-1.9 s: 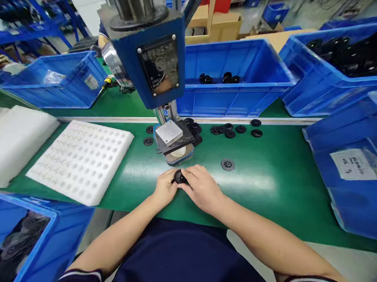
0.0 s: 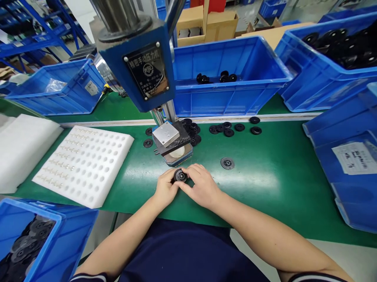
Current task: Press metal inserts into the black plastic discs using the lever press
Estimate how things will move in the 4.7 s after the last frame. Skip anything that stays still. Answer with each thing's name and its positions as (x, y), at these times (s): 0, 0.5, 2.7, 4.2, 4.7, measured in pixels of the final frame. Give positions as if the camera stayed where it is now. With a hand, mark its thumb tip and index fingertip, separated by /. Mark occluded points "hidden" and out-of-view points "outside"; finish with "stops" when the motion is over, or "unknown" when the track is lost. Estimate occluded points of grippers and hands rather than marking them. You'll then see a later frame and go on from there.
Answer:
press lever with red knob: (175, 14) (175, 14) (281, 104) (232, 120) (221, 119)
black disc assembly with metal insert: (180, 175) (166, 168) (169, 127) (165, 128) (164, 128)
left hand: (180, 178)/(184, 173) (160, 170)/(158, 162) (174, 127)/(177, 126) (172, 126)/(171, 126) (171, 128)/(169, 123)
right hand: (177, 181)/(180, 174) (197, 151)/(197, 164) outside (286, 145)/(268, 139) (271, 148)/(249, 143)

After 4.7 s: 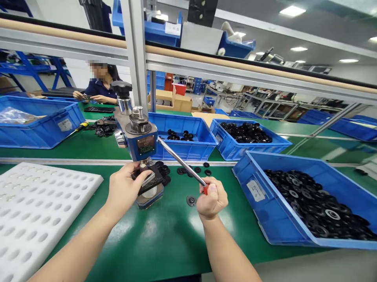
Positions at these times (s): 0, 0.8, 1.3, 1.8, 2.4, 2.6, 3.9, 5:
press lever with red knob: (184, 164) hidden hidden (201, 91) stops
black disc assembly with metal insert: (141, 169) (147, 169) (146, 172) (145, 195) (158, 214) (156, 215) hidden hidden
left hand: (148, 169)/(146, 165) (153, 170)/(148, 170) (156, 171)/(149, 169) (156, 193)/(152, 187) (155, 219)/(155, 214) (153, 218)/(154, 212) (160, 215)/(160, 207) unknown

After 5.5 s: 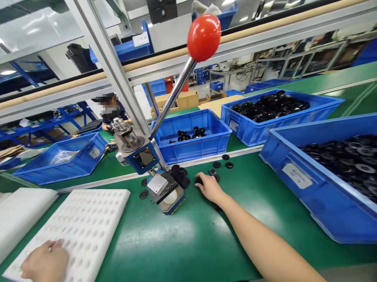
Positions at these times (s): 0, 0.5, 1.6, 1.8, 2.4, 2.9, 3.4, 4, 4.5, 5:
cylindrical metal insert: hidden (105, 220) (179, 222) (177, 225) (173, 220) (173, 219) (175, 222) (168, 222) stops
wide black plastic disc: (199, 181) (191, 193) (181, 214) (179, 219) (174, 219) (174, 218) (176, 222) (169, 222) stops
small black plastic disc: hidden hidden (217, 180) (217, 180) (217, 180) (211, 181) (202, 192) (201, 192) (200, 195) (199, 195)
right hand: (198, 184)/(196, 177) (189, 196)/(184, 189) (185, 217)/(175, 209) (186, 227)/(175, 213) (183, 216)/(180, 201) (211, 185)/(205, 177) (202, 194)/(199, 185) (198, 195)/(200, 190) (192, 200)/(200, 195) (195, 202)/(200, 196)

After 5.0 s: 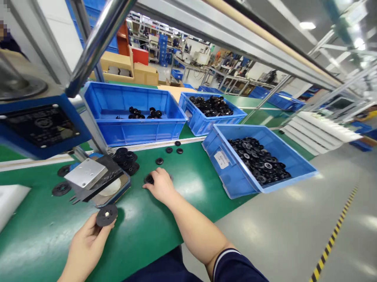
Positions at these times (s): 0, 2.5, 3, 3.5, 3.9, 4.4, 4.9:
cylindrical metal insert: (107, 215) (107, 218) (115, 221) (118, 223) stops
wide black plastic disc: (107, 215) (107, 218) (118, 218) (118, 223) stops
small black plastic disc: (149, 179) (146, 178) (121, 212) (118, 222) stops
left hand: (114, 220)/(112, 214) (113, 223)/(112, 217) (121, 220)/(125, 217) (123, 222)/(126, 217) (120, 223)/(127, 218) (118, 225)/(128, 221) (119, 226)/(125, 227)
right hand: (143, 187)/(149, 180) (138, 182)/(144, 175) (122, 220)/(120, 206) (120, 229)/(113, 219) (122, 229)/(112, 220) (119, 234)/(112, 222) (121, 232)/(113, 222)

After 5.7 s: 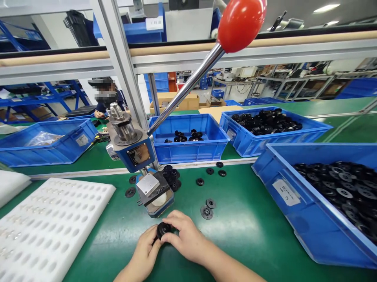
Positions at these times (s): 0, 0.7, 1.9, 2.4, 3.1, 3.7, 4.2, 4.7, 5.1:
press lever with red knob: (197, 77) (197, 77) (197, 77) (197, 77) (197, 77) (221, 125) (227, 142) (218, 158) (204, 162)
cylindrical metal insert: (163, 230) (162, 231) (130, 228) (136, 177) (141, 172) (148, 169) (153, 168) (152, 169) (149, 174)
wide black plastic disc: (163, 230) (162, 231) (139, 225) (141, 181) (145, 178) (148, 174) (153, 173) (152, 174) (148, 179)
small black plastic disc: (165, 230) (163, 231) (146, 221) (143, 183) (147, 180) hidden hidden hidden hidden
left hand: (163, 235)/(167, 235) (162, 236)/(168, 236) (138, 233)/(137, 221) (143, 176)/(140, 171) (149, 176)/(150, 172) (153, 174)/(155, 174) (157, 174)/(159, 171) (156, 175)/(160, 172) (155, 175)/(156, 173)
right hand: (160, 238)/(159, 224) (160, 241)/(159, 230) (174, 206)/(174, 210) (175, 204)/(174, 209) unknown

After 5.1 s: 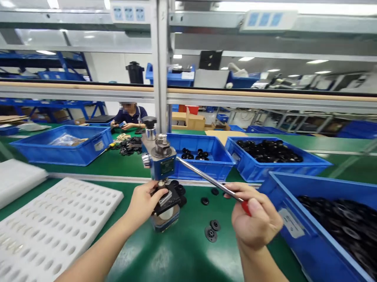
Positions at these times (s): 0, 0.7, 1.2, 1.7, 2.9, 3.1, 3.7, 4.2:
press lever with red knob: (212, 181) (203, 183) (199, 186) (192, 184) (173, 126) hidden hidden hidden
cylindrical metal insert: (161, 185) (160, 184) (158, 186) (156, 184) (156, 248) (157, 250) (161, 251) (156, 253)
wide black plastic disc: (160, 190) (158, 189) (157, 190) (157, 189) (157, 249) (157, 250) (160, 251) (159, 253)
left hand: (166, 187)/(166, 185) (165, 187)/(165, 186) (163, 189)/(163, 184) (163, 188)/(159, 182) (160, 252)/(160, 252) (160, 252)/(161, 252) (161, 251)/(160, 248) (154, 252)/(158, 245)
right hand: (249, 200)/(240, 195) (234, 203)/(227, 198) (228, 209)/(223, 201) (225, 212)/(216, 202) (168, 244)/(170, 259) (169, 245)/(171, 260) (169, 246)/(164, 247) (164, 256)/(163, 253)

